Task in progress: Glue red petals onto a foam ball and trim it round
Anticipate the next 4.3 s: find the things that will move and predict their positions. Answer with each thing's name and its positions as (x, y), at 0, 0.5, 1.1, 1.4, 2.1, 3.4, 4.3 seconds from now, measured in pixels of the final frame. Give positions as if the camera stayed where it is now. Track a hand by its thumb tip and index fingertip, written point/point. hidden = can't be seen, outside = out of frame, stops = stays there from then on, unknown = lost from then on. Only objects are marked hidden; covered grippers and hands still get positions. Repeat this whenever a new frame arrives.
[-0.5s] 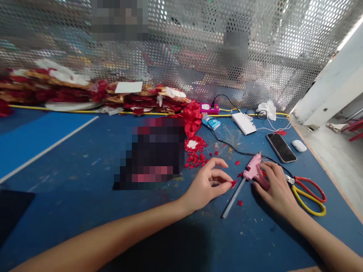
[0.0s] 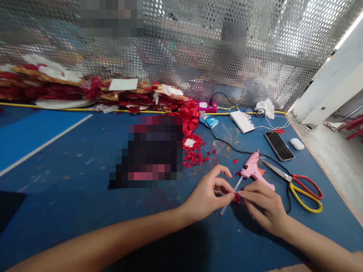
left hand: (235, 196)/(227, 180) (238, 198)/(231, 183) (237, 194)/(231, 183) (236, 196)/(231, 184) (235, 198)/(234, 199) (239, 225)/(239, 226) (230, 183)/(226, 182)
right hand: (247, 201)/(236, 196) (246, 200)/(240, 198) (242, 194)/(242, 197) (241, 198)/(240, 200) (243, 196)/(241, 198) unknown

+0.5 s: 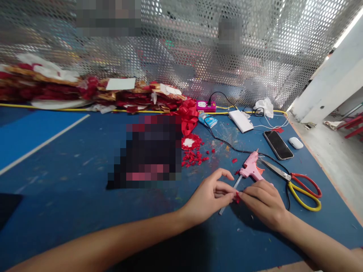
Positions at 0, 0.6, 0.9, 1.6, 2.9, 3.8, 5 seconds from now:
left hand: (237, 197)/(230, 183) (236, 193)/(230, 182) (235, 195)/(230, 184) (234, 197)/(233, 198) (238, 224)/(238, 226) (229, 182)/(225, 181) (228, 186)/(226, 185)
right hand: (245, 199)/(239, 197) (241, 193)/(241, 196) (240, 197)/(239, 200) (242, 195)/(240, 197) unknown

